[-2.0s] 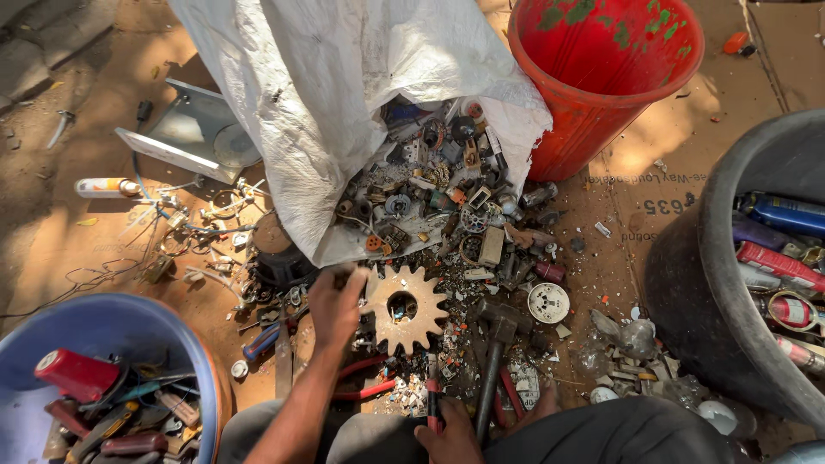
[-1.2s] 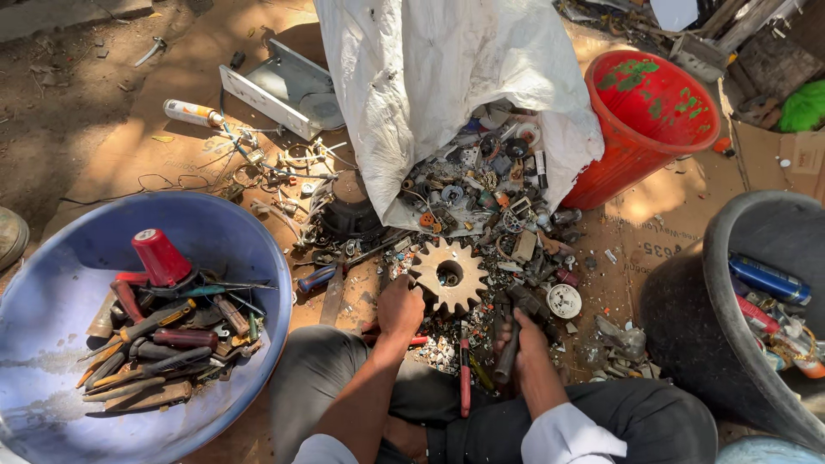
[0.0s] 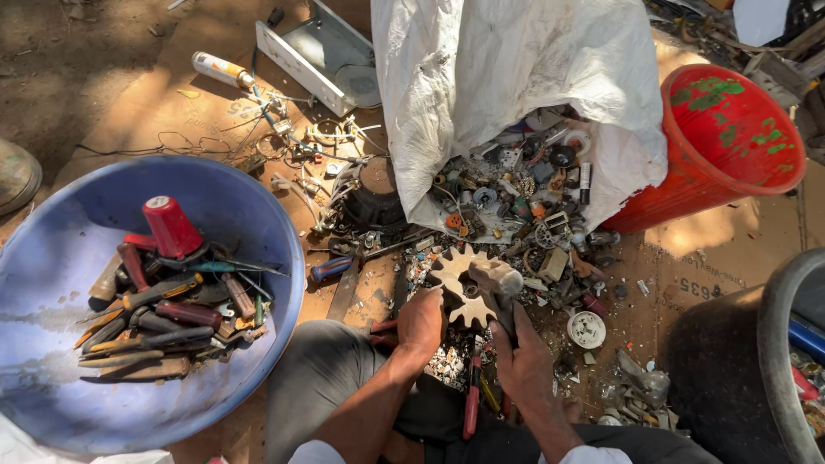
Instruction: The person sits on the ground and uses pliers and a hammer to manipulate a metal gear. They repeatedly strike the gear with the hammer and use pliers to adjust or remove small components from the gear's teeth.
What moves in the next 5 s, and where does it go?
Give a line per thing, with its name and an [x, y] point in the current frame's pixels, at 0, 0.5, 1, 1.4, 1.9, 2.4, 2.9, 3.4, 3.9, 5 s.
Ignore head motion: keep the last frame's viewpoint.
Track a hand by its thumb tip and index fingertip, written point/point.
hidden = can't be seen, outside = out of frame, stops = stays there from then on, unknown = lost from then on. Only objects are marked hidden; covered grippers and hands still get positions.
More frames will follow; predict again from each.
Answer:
hammer with dark handle: [501, 302] [484, 312] [484, 311] [480, 311] [504, 317] [508, 337] [521, 349] [530, 367] stops
small black electrical component: [440, 294] [441, 299] [444, 298] [444, 298] [443, 297] [437, 290] [496, 374] [519, 403] [521, 419] [531, 431]
left hand: [437, 302]/[437, 300] [435, 299]/[437, 294] [436, 301]/[439, 294] [440, 298]/[441, 297] [440, 300]/[439, 299] [440, 300]/[438, 294] [502, 390]/[499, 376] [527, 407]/[519, 398] [506, 393]/[522, 415] [521, 454]/[524, 449]
right hand: [495, 333]/[509, 305] [477, 334]/[491, 311] [480, 334]/[494, 310] [482, 327]/[481, 310] [496, 336]/[499, 327] [495, 349]/[494, 347] [509, 380]/[505, 367] [529, 391]/[515, 402] [528, 441]/[526, 446] [544, 426]/[521, 425]

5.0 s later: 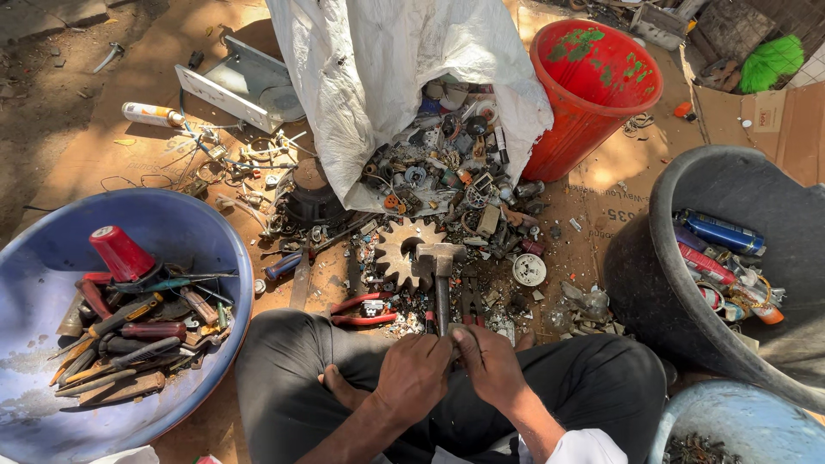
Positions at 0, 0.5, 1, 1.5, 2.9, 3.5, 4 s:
small black electrical component: [452, 340] [457, 343] [455, 357] [446, 337] [360, 288] [369, 278] [352, 278]
left hand: [446, 360]/[445, 354] [453, 343]/[453, 347] [441, 343]/[446, 365] [435, 334]/[442, 359] [368, 288]/[361, 273] [373, 278]/[376, 272] [361, 269]/[365, 265]
right hand: [460, 332]/[449, 341] [468, 333]/[461, 344] [463, 342]/[470, 331] [453, 341]/[448, 327] [456, 357]/[449, 348] [381, 247]/[385, 233] [463, 331]/[458, 317]

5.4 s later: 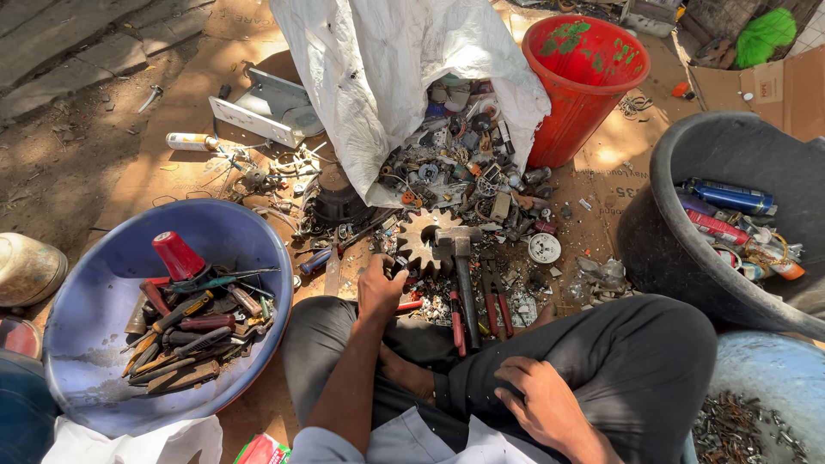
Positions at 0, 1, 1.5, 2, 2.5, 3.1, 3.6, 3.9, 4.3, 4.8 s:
hammer with dark handle: [462, 266] [462, 266] [462, 266] [457, 263] [450, 253] [434, 248] [443, 242] [448, 235] [490, 233] [517, 238]
small black electrical component: [393, 267] [390, 270] [395, 255] [400, 256] [406, 246] stops
left hand: [404, 272]/[392, 265] [393, 274]/[387, 254] [396, 253]/[389, 236] [397, 269]/[394, 240] [418, 256]/[386, 228] [403, 263]/[396, 239] [403, 258]/[396, 240] [416, 260]/[397, 243] stops
right hand: [500, 395]/[500, 375] [492, 449]/[486, 423] [472, 318]/[475, 302] [450, 286]/[452, 288] [453, 262]/[442, 272] [439, 265]/[450, 258] [444, 263]/[452, 257] [439, 250]/[444, 243] [460, 250]/[461, 246] [472, 252]/[469, 251]

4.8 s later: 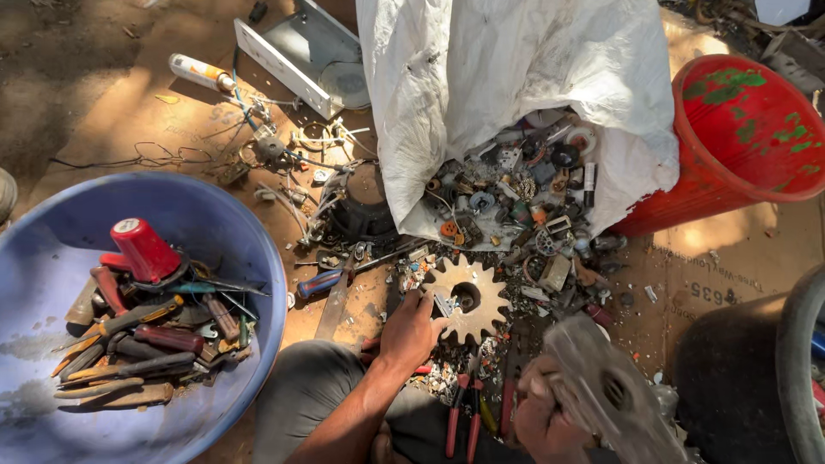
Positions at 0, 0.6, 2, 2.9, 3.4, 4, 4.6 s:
hammer with dark handle: [603, 389] [527, 341] [552, 348] [475, 319] [490, 315] [485, 347] [478, 350]
left hand: [445, 324]/[430, 295] [443, 324]/[425, 296] [431, 319]/[417, 306] [419, 323]/[417, 308] [429, 318]/[419, 310] [429, 309]/[421, 323] [433, 295]/[426, 282]
right hand: [529, 371]/[522, 360] [495, 352]/[497, 353] [506, 357]/[508, 346] [476, 351]/[492, 332] [479, 348]/[495, 327] [480, 372]/[473, 375] [470, 368]/[465, 365]

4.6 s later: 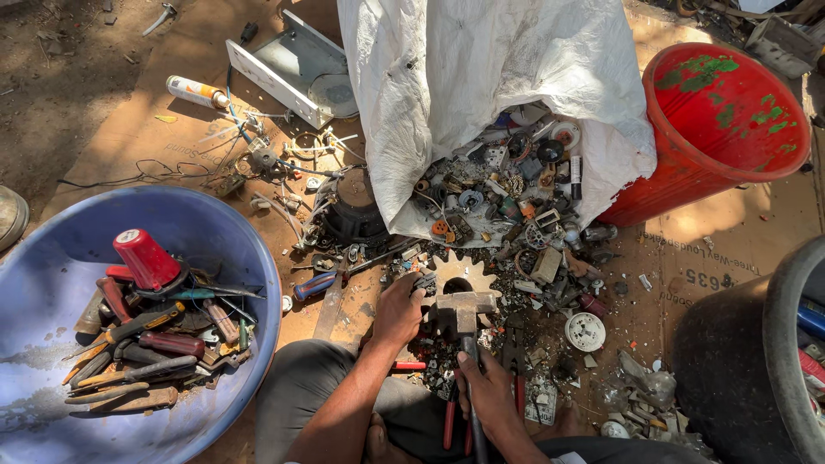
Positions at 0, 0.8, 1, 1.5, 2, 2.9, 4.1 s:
hammer with dark handle: [468, 338] [501, 312] [466, 308] [460, 306] [489, 337] stops
small black electrical component: [424, 284] [423, 288] [421, 289] [417, 284] [423, 281] [461, 381] [469, 399]
left hand: [424, 287]/[418, 276] [422, 303]/[415, 295] [415, 299]/[416, 297] [415, 296]/[414, 294] [423, 291]/[415, 283] [441, 359]/[471, 373] [473, 411]/[473, 399]
right hand: [461, 355]/[457, 354] [480, 340]/[494, 316] [464, 331]/[480, 311] [460, 329]/[466, 317] [472, 364]/[474, 364] [482, 403]/[475, 383] [489, 403]/[483, 382]

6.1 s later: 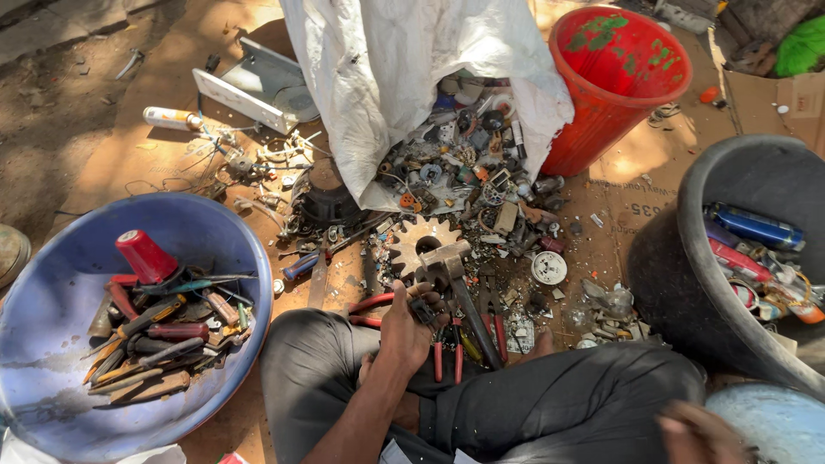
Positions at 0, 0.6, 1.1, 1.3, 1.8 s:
small black electrical component: [424, 309] [501, 361] hidden hidden hidden
left hand: [397, 285]/[428, 289] [363, 253]/[389, 254] [367, 245]/[376, 254] [372, 247]/[380, 253] [380, 251]/[382, 259]
right hand: [650, 408]/[651, 391] [517, 332]/[506, 344] [507, 367]/[510, 383] [481, 284]/[486, 291] [452, 143]/[444, 139]

